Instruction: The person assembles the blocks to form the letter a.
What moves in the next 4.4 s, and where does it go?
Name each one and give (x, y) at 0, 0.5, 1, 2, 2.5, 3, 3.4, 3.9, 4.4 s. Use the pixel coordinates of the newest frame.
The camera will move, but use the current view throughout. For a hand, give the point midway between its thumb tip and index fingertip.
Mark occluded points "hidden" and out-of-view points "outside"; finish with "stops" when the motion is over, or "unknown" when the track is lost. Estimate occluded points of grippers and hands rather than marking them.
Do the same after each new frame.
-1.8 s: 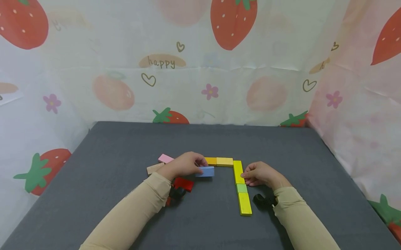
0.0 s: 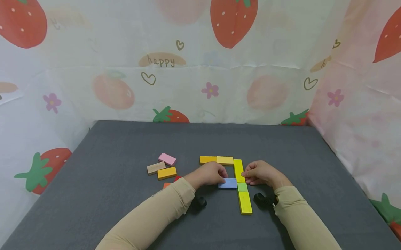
left hand: (222, 177) (222, 179) (224, 180) (213, 168) (197, 164) (190, 171) (187, 172) (183, 178) (184, 178)

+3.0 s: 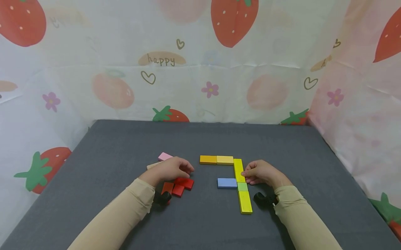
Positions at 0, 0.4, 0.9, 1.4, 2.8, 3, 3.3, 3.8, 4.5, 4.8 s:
long red block: (184, 183) (184, 183) (184, 183) (184, 183) (207, 181) stops
left hand: (190, 171) (187, 172) (183, 177) (184, 178) (205, 177) (206, 176) (207, 176) (207, 177) (206, 175) (200, 169)

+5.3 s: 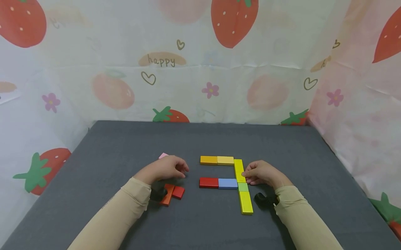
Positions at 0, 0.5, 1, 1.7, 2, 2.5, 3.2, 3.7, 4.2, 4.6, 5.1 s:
dark orange rectangular block: (167, 194) (167, 194) (166, 195) (166, 196) (167, 197) (177, 186) (194, 188) (195, 191) stops
left hand: (186, 171) (178, 181) (172, 188) (169, 189) (170, 186) (179, 174) (193, 175) (193, 178) (194, 180) (192, 178) (191, 177)

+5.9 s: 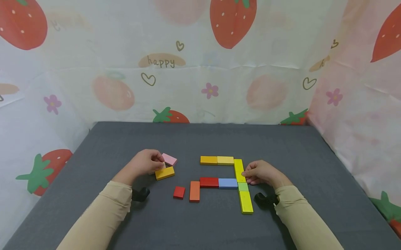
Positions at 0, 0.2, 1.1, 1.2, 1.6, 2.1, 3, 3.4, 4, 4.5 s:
natural wood block: (162, 167) (162, 167) (157, 168) (157, 168) (159, 167) (158, 165) (180, 170) (189, 177) (201, 198) (198, 210)
left hand: (164, 162) (159, 161) (159, 164) (159, 165) (160, 164) (160, 162) (179, 165) (186, 172) (195, 188) (191, 198)

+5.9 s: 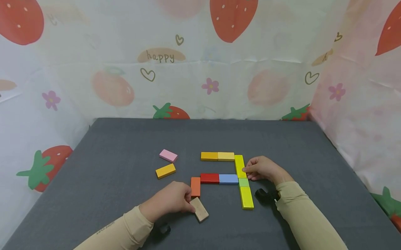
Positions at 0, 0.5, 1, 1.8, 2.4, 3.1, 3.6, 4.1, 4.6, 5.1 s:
pink rectangular block: (169, 156) (169, 156) (169, 156) (169, 156) (169, 156) (168, 156) (168, 158) (168, 160) (173, 155) (190, 165)
left hand: (190, 202) (197, 201) (198, 202) (176, 168) (163, 156) (167, 152) (165, 155) (166, 158) (172, 155) (188, 163)

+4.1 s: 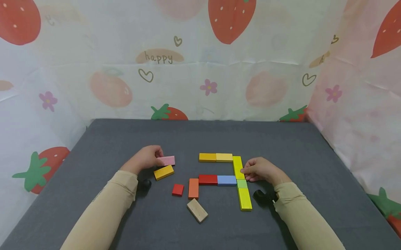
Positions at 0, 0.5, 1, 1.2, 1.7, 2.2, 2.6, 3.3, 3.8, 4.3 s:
pink rectangular block: (166, 161) (171, 156) (188, 166) (196, 171) (210, 189) (220, 209) (221, 218) (219, 223) stops
left hand: (164, 159) (170, 156) (186, 164) (194, 169) (207, 184) (217, 202) (218, 209) (217, 212) (217, 215) (211, 204)

